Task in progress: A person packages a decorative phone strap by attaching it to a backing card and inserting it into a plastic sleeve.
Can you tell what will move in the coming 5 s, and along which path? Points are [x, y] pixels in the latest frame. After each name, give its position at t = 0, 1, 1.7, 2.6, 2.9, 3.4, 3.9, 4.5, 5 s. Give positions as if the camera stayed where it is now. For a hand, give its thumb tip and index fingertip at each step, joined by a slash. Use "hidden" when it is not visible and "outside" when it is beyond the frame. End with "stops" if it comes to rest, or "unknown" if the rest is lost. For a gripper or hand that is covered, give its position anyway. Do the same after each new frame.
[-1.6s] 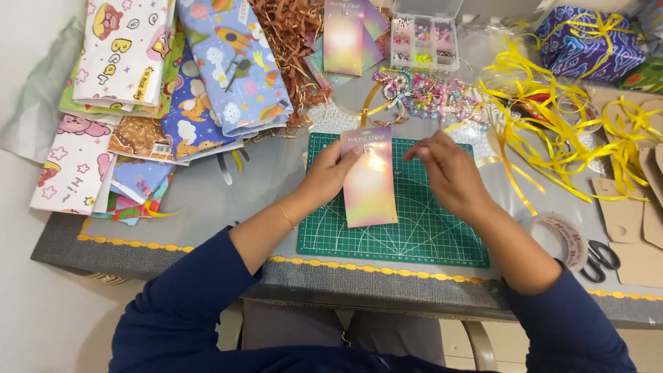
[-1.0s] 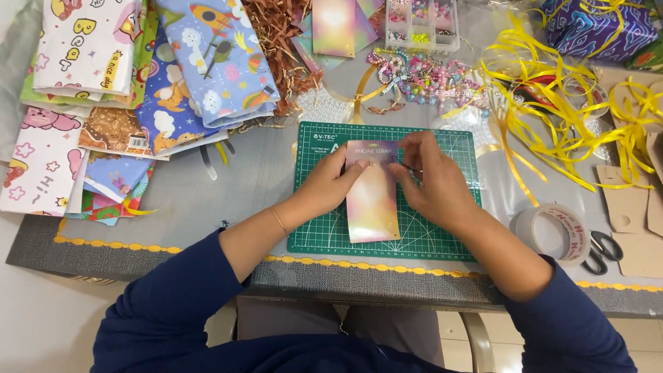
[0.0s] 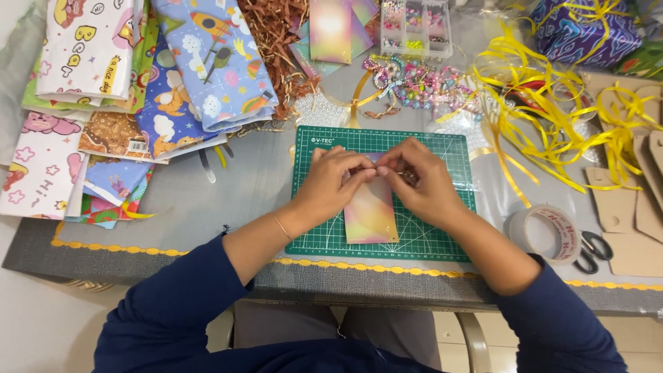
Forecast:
pastel gradient backing card: [370, 200] [365, 188] [369, 190] [371, 198] [368, 197] [370, 202] [356, 196] [346, 185] [350, 200]
beaded phone strap: hidden [402, 175] [402, 181] hidden hidden [405, 189] [401, 191] [383, 196] [386, 201]
left hand: [376, 173]/[376, 174] [357, 156]/[356, 146] [362, 153]/[361, 147] [371, 160]/[365, 162] [371, 164]/[365, 163] [371, 169]/[380, 155] [366, 165]/[376, 153] [345, 142]/[352, 142] [357, 149]/[360, 146]
right hand: [382, 169]/[381, 164] [387, 165]/[385, 163] [384, 166]/[384, 165] [381, 170]/[388, 171] [377, 169]/[380, 145] [377, 176]/[386, 168] [380, 175]/[384, 172] [386, 175]/[381, 181] [381, 164]/[365, 164]

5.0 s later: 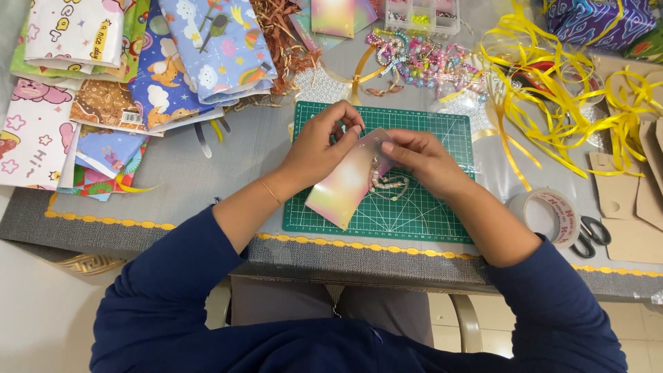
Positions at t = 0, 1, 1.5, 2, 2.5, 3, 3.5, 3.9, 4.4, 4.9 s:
pastel gradient backing card: [350, 180] [380, 140] [382, 137] [376, 140] [376, 139] [375, 141] [376, 140] [378, 139] stops
left hand: [358, 128]/[361, 125] [361, 125]/[339, 105] [365, 149]/[366, 140] [359, 140]/[360, 143] stops
right hand: [383, 144]/[366, 144] [385, 139]/[377, 127] [379, 144]/[385, 138] [384, 143]/[381, 142] [381, 148]/[377, 146] [378, 147]/[375, 144] [379, 147]/[376, 144] [377, 148]/[375, 145] [377, 148]/[370, 147] [375, 151]/[367, 150]

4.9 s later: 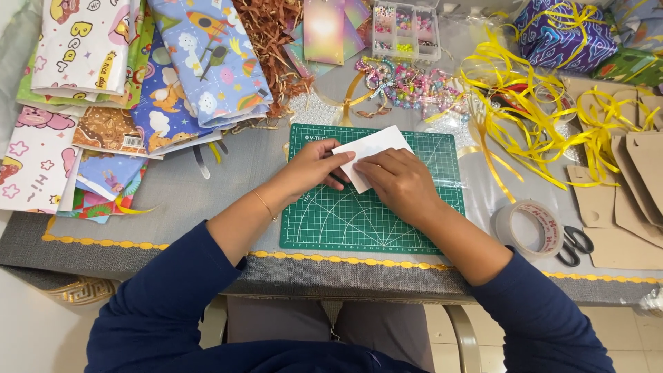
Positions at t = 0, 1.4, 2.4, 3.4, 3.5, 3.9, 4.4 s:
pastel gradient backing card: [371, 154] [376, 151] [361, 183] [361, 188] stops
beaded phone strap: hidden [360, 172] [361, 188] [362, 195] [362, 194] [362, 192] [358, 188]
left hand: [354, 155]/[352, 162] [364, 155]/[360, 151] [348, 152]/[349, 140] [338, 160]/[339, 165] [337, 161]/[338, 167] [341, 167]/[342, 166] [337, 148]/[341, 148]
right hand: [366, 168]/[358, 168] [385, 155]/[374, 148] [377, 161]/[387, 127] [376, 166]/[364, 171] [376, 166]/[364, 171] [378, 167]/[364, 169] [379, 168]/[358, 162]

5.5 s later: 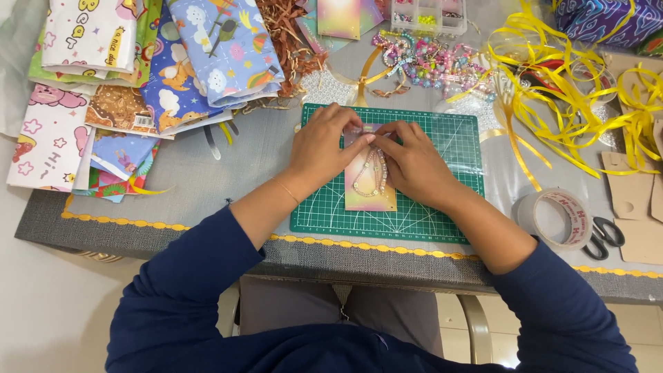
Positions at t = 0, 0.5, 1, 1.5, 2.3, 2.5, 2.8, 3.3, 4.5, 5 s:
pastel gradient backing card: [370, 170] [369, 170] [369, 167] [372, 167] [377, 185] [371, 183] [371, 181] [370, 181] [370, 181] [367, 176]
beaded phone strap: [371, 172] [370, 172] [367, 177] [360, 173] [394, 151] [391, 152] [390, 152] [389, 154] [381, 154] [350, 131]
left hand: [367, 140]/[358, 128] [366, 137]/[369, 136] [366, 138]/[367, 136] [369, 144]/[371, 142] [375, 151]/[376, 151] [374, 152]/[375, 151] [374, 152]/[376, 150] [371, 152]/[372, 148] [365, 147]/[374, 126] [333, 116]/[343, 113]
right hand: [388, 152]/[369, 143] [388, 153]/[368, 140] [382, 179]/[361, 177] [368, 176]/[365, 174] [404, 146]/[396, 136] [401, 150]/[393, 142] [401, 147]/[393, 139] [393, 151]/[384, 144] [385, 145]/[381, 141] [387, 154]/[383, 148]

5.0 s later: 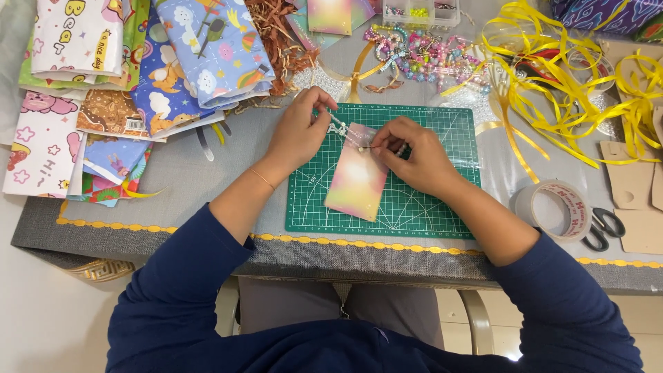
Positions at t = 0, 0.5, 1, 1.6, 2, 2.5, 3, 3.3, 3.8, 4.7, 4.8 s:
pastel gradient backing card: [358, 173] [351, 172] [350, 171] [353, 171] [351, 175] [347, 181] stops
beaded phone strap: [340, 127] [354, 140] [348, 131] [382, 153] [384, 149] [370, 149] [370, 150] [372, 152] [374, 149] [369, 158] [367, 156]
left hand: [322, 113]/[333, 109] [346, 152]/[350, 140] [334, 126]/[335, 122] [360, 143]/[359, 143] [363, 139]/[365, 142] [362, 142]/[364, 141] [361, 142]/[365, 140] [359, 143]/[364, 140] [365, 146]/[369, 142] [360, 147]/[365, 143] [359, 144]/[364, 141]
right hand: [378, 150]/[374, 145] [373, 152]/[369, 147] [372, 153]/[368, 148] [402, 163]/[399, 139] [406, 149]/[404, 140] [371, 155]/[372, 133] [370, 149]/[370, 141] [367, 153]/[367, 146] [367, 149]/[369, 138] [364, 149]/[370, 144] [367, 145]/[370, 143]

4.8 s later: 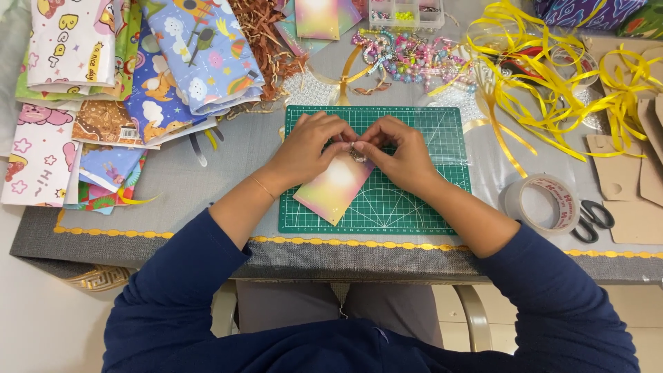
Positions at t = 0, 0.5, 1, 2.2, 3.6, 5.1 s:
pastel gradient backing card: [338, 180] [330, 171] [328, 170] [333, 169] [343, 163] [333, 174]
beaded phone strap: [357, 155] [342, 127] [333, 126] [326, 148] hidden [308, 186]
left hand: [348, 144]/[353, 141] [333, 124]/[335, 121] [318, 115]/[322, 113] [304, 152]/[316, 151] [340, 157]/[338, 152] [306, 208]/[297, 178]
right hand: [356, 145]/[360, 143] [359, 147]/[358, 145] [357, 162]/[356, 145] [368, 158]/[354, 143] [364, 159]/[354, 140] [372, 155]/[371, 131]

